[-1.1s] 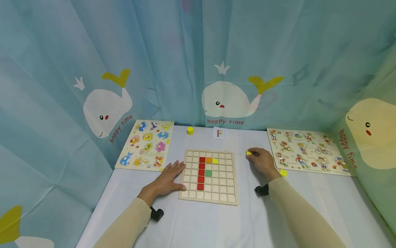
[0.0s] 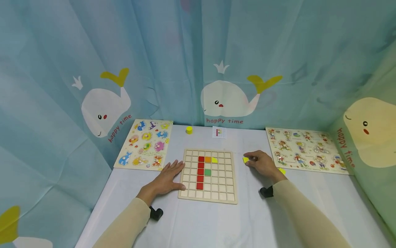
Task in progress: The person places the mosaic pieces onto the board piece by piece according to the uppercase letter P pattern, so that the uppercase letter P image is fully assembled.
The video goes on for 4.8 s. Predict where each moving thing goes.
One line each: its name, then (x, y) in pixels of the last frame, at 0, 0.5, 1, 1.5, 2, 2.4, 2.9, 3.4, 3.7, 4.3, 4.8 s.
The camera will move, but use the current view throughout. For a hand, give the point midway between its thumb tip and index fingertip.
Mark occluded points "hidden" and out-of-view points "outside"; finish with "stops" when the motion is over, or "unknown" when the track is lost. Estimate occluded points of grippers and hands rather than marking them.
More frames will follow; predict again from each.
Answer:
yellow triangular mosaic tile: (246, 159) (245, 159) (246, 158) (243, 157) (227, 161) (217, 169) (215, 172) stops
right hand: (254, 160) (253, 160) (253, 159) (251, 157) (235, 161) (224, 170) (221, 173) (221, 173) (221, 173) (223, 167) (245, 161)

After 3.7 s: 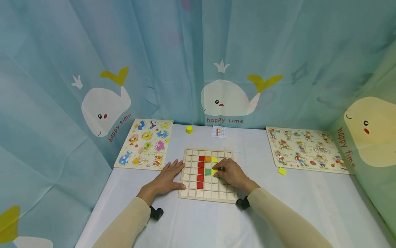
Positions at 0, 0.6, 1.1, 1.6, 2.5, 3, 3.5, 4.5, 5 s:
yellow square mosaic tile: (283, 171) (283, 171) (283, 171) (283, 171) (279, 173) (278, 173) (278, 172) (263, 167) (245, 162)
right hand: (221, 172) (224, 166) (245, 160) (286, 166) (290, 175) (289, 175) (290, 174) (274, 168) (255, 162)

